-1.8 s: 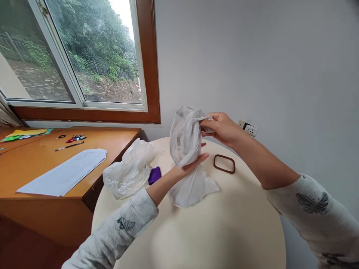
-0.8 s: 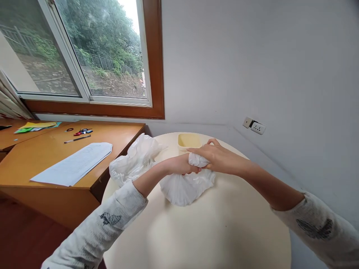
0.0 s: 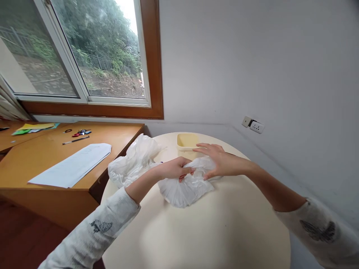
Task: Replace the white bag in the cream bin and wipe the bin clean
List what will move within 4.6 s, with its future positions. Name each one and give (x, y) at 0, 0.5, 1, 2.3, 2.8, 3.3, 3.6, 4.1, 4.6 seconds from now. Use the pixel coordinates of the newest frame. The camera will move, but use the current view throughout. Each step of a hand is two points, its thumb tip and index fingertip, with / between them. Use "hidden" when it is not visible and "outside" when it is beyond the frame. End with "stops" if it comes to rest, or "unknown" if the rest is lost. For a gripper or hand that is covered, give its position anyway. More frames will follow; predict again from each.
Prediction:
white plastic bin liner bag: (189, 182) (189, 184) (188, 179) (178, 188) (183, 182) (184, 181) (184, 182) (186, 183) (184, 187)
left hand: (198, 171)/(192, 177) (190, 171)/(197, 174) (187, 174)/(195, 168) (195, 165)/(195, 148) (193, 166)/(196, 157) (186, 173)/(189, 166) (186, 171)/(193, 166) (185, 174)/(193, 167) (178, 183)/(177, 186)
right hand: (206, 179)/(195, 152) (207, 168)/(207, 170) (211, 168)/(214, 169) (177, 190)/(170, 190) (173, 183)/(167, 182) (169, 187)/(167, 189) (165, 185)/(162, 191) (160, 192)/(157, 196) (195, 181)/(190, 193)

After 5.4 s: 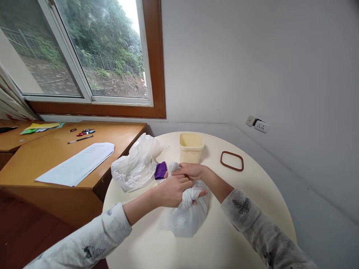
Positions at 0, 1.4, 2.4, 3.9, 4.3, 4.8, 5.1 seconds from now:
white plastic bin liner bag: (188, 205) (188, 191) (186, 187) (188, 190) (188, 192) (188, 189) (188, 193)
left hand: (195, 203)/(204, 194) (193, 181)/(193, 170) (183, 178)/(191, 176) (192, 176)/(191, 179) (192, 180)/(191, 186) (192, 178)/(190, 183) (192, 181)/(191, 187)
right hand: (170, 173)/(171, 176) (187, 164)/(192, 163) (188, 175)/(190, 178) (196, 171)/(195, 176) (198, 172)/(192, 165) (198, 172)/(199, 179) (198, 172)/(191, 170)

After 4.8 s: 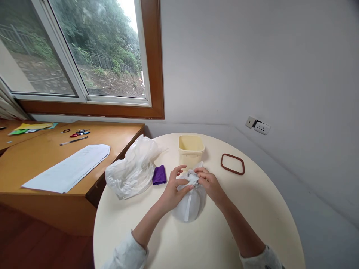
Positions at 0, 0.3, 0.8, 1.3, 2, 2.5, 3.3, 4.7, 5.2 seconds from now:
white plastic bin liner bag: (189, 198) (189, 202) (189, 201) (188, 199) (187, 197) (186, 197) (192, 199) (213, 194) (227, 150)
left hand: (193, 186)/(191, 191) (193, 189)/(192, 196) (194, 191)/(189, 191) (188, 181)/(190, 183) (185, 178)/(186, 184) (183, 174)/(185, 181) (193, 190)/(190, 173) (180, 184)/(183, 182) (181, 185)/(184, 184)
right hand: (199, 179)/(200, 186) (199, 178)/(192, 176) (199, 178)/(195, 183) (196, 179)/(192, 180) (196, 179)/(193, 178) (195, 181)/(191, 169) (197, 175)/(198, 167) (220, 177)/(214, 166) (232, 139)/(232, 135)

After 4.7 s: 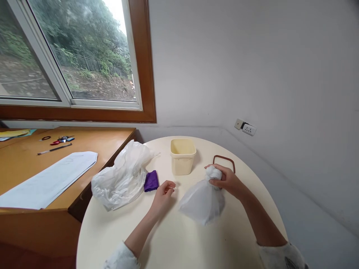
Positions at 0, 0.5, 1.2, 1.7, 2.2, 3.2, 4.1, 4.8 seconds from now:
white plastic bin liner bag: (205, 198) (217, 153) (203, 146) (207, 147) stops
left hand: (172, 190)/(175, 188) (173, 190)/(176, 189) (173, 194)/(177, 194) (174, 193)/(178, 195) (176, 191)/(179, 191) (173, 197)/(179, 195) (175, 195)/(178, 196) (168, 187)/(171, 188)
right hand: (211, 180)/(206, 169) (222, 142)/(221, 138) (205, 141)/(207, 136) (205, 138)/(209, 133) (220, 155)/(217, 152) (225, 180)/(223, 174) (224, 183)/(220, 178) (224, 183)/(222, 174)

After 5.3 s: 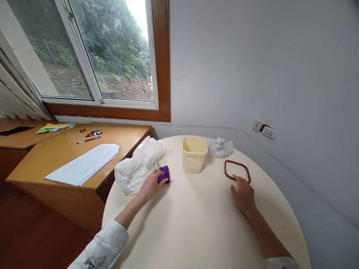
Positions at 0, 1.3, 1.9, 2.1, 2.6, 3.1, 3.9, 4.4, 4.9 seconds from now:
cream plastic bin: (195, 154) (195, 154) (195, 154) (195, 161) (195, 171) (194, 174) (195, 180) hidden hidden
purple cloth: (164, 175) (208, 196) (216, 188) (232, 174) (186, 176) stops
left hand: (167, 178)/(166, 176) (190, 172)/(187, 164) (191, 162)/(189, 160) (188, 175)/(187, 175) (185, 190)/(185, 188) (184, 192)/(184, 184) (190, 199)/(179, 162) unknown
right hand: (235, 185)/(233, 175) (211, 195)/(208, 194) (220, 185)/(218, 182) (235, 174)/(235, 170) (205, 157)/(203, 149) (208, 168)/(208, 154) (210, 174)/(208, 155) (198, 179)/(190, 180) (187, 192)/(185, 191)

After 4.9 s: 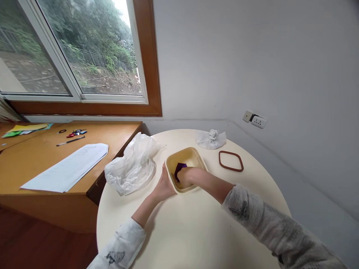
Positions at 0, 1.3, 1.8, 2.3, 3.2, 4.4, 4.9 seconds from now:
cream plastic bin: hidden hidden (189, 172) (192, 177) (187, 170) hidden (183, 166)
purple cloth: (180, 171) (178, 175) (186, 187) (181, 177) (192, 186) (174, 175) (181, 183)
right hand: (185, 186)/(183, 185) (185, 184)/(181, 183) (196, 188)/(194, 194) (183, 184)/(181, 179) (201, 188)/(194, 188) (175, 180)/(173, 170) (187, 186)/(183, 189)

